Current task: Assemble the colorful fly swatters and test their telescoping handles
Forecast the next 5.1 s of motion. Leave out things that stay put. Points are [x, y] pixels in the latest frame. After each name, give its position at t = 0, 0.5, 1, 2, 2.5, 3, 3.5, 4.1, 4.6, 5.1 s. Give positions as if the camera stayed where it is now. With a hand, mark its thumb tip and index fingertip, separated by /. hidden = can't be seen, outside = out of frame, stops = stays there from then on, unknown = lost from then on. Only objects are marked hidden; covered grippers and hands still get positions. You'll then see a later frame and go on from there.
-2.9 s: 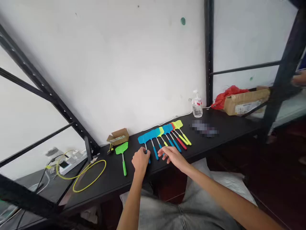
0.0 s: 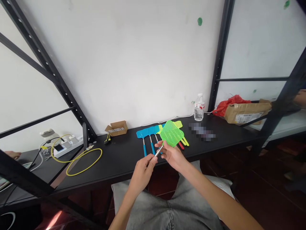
left hand: [156, 157]/[156, 167] [158, 158]/[160, 166] [158, 158]/[160, 168] [157, 156]/[159, 167] [157, 157]/[159, 168] [159, 159]/[158, 168] [157, 159]/[159, 170] [158, 158]/[163, 160] [157, 159]/[162, 160] [155, 159]/[158, 159]
right hand: [164, 141]/[160, 143] [166, 140]/[162, 143] [167, 141]/[164, 146] [162, 147]/[159, 150] [163, 145]/[161, 143] [160, 146]/[163, 142] [168, 140]/[169, 138] [166, 141]/[165, 142] [160, 148]/[158, 148] [174, 133]/[174, 135]

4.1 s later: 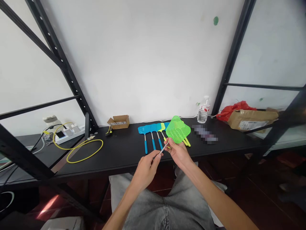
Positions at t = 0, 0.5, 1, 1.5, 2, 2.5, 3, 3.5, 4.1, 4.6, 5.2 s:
green fly swatter: [170, 140] [169, 139] [172, 139] [169, 144] [167, 144] [172, 141] [177, 139] [182, 140] [178, 140] [174, 140] [145, 144]
left hand: [161, 155]/[164, 158] [160, 155]/[164, 157] [157, 155]/[159, 156] [157, 157]/[153, 161] [154, 155]/[152, 157] [150, 155]/[150, 156] [149, 156]/[149, 157] [145, 157]/[144, 160] [132, 155]/[131, 155] [124, 155]/[122, 154] [72, 162]/[70, 162]
right hand: [169, 138]/[168, 140] [163, 145]/[161, 145] [178, 132]/[178, 134] [158, 148]/[155, 154] [169, 138]/[165, 144] [186, 128]/[184, 132] [199, 123]/[196, 127] [218, 120]/[214, 125] [217, 123]/[213, 127] [213, 125]/[210, 128] [181, 130]/[177, 133]

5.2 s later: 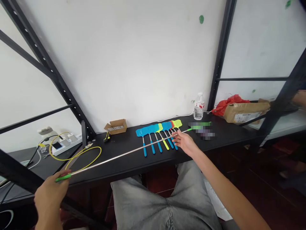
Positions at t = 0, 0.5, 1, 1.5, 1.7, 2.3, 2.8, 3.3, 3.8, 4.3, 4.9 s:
green fly swatter: [143, 147] [141, 147] [141, 148] [143, 147] [144, 146] [142, 145] [149, 143] [154, 140] [161, 140] [163, 141] [132, 138]
left hand: [70, 173]/[69, 173] [68, 179]/[67, 175] [63, 184]/[65, 178] [67, 182]/[69, 179] [68, 181]/[69, 177] [80, 171]/[78, 168] [105, 160]/[105, 158] [118, 157]/[114, 157] [132, 156]/[129, 159] [147, 157]/[145, 164] [133, 146]/[133, 144]
right hand: [177, 130]/[174, 133] [184, 127]/[183, 126] [199, 122]/[195, 124] [202, 121]/[199, 124] [203, 120]/[200, 123] [191, 123]/[189, 126] [181, 128]/[176, 129] [183, 128]/[177, 129] [183, 130]/[175, 131] [175, 134]/[168, 135] [172, 134]/[168, 133]

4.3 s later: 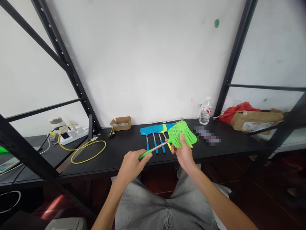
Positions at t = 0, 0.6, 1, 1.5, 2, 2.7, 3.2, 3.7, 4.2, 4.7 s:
green fly swatter: [170, 141] [137, 135] [140, 137] stops
blue fly swatter: [177, 132] [177, 132] [177, 132] [177, 132] [174, 133] [174, 133] [173, 132] [171, 133] stops
red fly swatter: [181, 137] [181, 137] [181, 137] [181, 137] [177, 135] [177, 135] [175, 134] [175, 133] [175, 136] [175, 136]
left hand: [152, 154]/[149, 162] [137, 143]/[137, 141] [142, 143]/[142, 140] [168, 151]/[167, 141] [173, 149]/[174, 142] [175, 149]/[176, 142] [179, 149]/[175, 140] [178, 147]/[172, 139] [151, 152]/[150, 145] [153, 154]/[152, 146]
right hand: [182, 135]/[175, 136] [178, 135]/[173, 134] [178, 134]/[173, 135] [177, 143]/[176, 137] [180, 144]/[179, 138] [182, 143]/[180, 136] [180, 143]/[178, 138] [179, 143]/[178, 136] [183, 138]/[182, 133] [183, 138]/[182, 133]

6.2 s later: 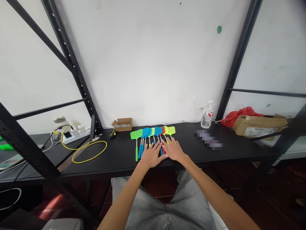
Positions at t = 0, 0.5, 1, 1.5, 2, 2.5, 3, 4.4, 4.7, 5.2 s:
green fly swatter: [137, 142] [121, 145] stops
blue fly swatter: [142, 141] [126, 144] stops
blue fly swatter: [145, 139] [130, 141] stops
blue fly swatter: [148, 135] [133, 138] [130, 142] [132, 139] [131, 142] stops
yellow fly swatter: [151, 135] [136, 137] [133, 142] [135, 138] [136, 141] stops
blue fly swatter: [155, 136] [140, 138] [138, 139] [138, 138] [138, 141] stops
blue fly swatter: [158, 136] [143, 138] [142, 139] [141, 137] [142, 140] stops
red fly swatter: [162, 135] [147, 139] [147, 137] [143, 137] [146, 140] stops
yellow fly swatter with mesh head: [166, 130] [154, 133] [154, 132] [149, 132] stops
yellow fly swatter with mesh head: [172, 130] [158, 132] [158, 132] [166, 128] [178, 120] [193, 119] [179, 122] [162, 128] [146, 120] [156, 131]
yellow handle grip: hidden hidden [157, 152] [162, 150] [171, 141] [177, 149] [168, 140] hidden [155, 144] [155, 144]
metal telescoping rod: hidden hidden hidden [164, 137] [174, 130] [182, 129] [187, 146] [178, 154] [180, 148] [170, 146]
left hand: [169, 155]/[165, 142] [147, 159]/[147, 146] [157, 157]/[157, 145] [141, 154]/[143, 148] [173, 142]/[172, 149] [174, 145]/[175, 156] [168, 143]/[165, 142] [162, 129]/[163, 135] [148, 122]/[149, 129] [160, 133]/[160, 141]
right hand: [164, 146]/[163, 140] [147, 147]/[147, 142] [156, 144]/[158, 144] [161, 143]/[162, 146] [173, 130]/[170, 136] [183, 122]/[183, 127] [180, 131]/[178, 134] [165, 139]/[170, 146] [169, 139]/[171, 144] [165, 133]/[165, 135]

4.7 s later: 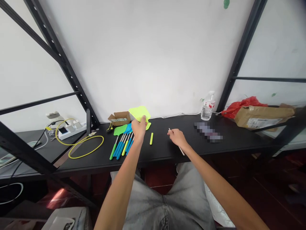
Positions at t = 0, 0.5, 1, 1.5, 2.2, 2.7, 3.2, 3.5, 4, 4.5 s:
yellow fly swatter with mesh head: [146, 127] [146, 127] [146, 127] [152, 127] [165, 116] [166, 112] [171, 118] [169, 122] [165, 123] [160, 124]
yellow fly swatter with mesh head: [140, 115] [151, 126] [183, 132] [177, 131] [185, 133] stops
yellow handle grip: [135, 147] [135, 147] [136, 142] [145, 139] [159, 134] [161, 135] [150, 132] [149, 134] stops
metal telescoping rod: [177, 143] [167, 141] [171, 140] [171, 140] [171, 140] [171, 140] [156, 135] [150, 132] [152, 135] [154, 133]
left hand: [143, 117]/[145, 124] [157, 128]/[157, 137] [138, 144]/[132, 144] [139, 141]/[136, 143] [159, 138]/[156, 140] [161, 137]/[165, 145] [153, 138]/[151, 134] [157, 139]/[153, 137] [153, 140]/[149, 143] [154, 141]/[151, 145]
right hand: [167, 133]/[168, 139] [162, 127]/[162, 129] [189, 132]/[191, 133] [179, 131]/[179, 132] [163, 124]/[159, 129] [168, 113]/[166, 119] [173, 127]/[171, 129] [173, 130]/[170, 132] [170, 133]/[168, 135] [166, 133]/[164, 136]

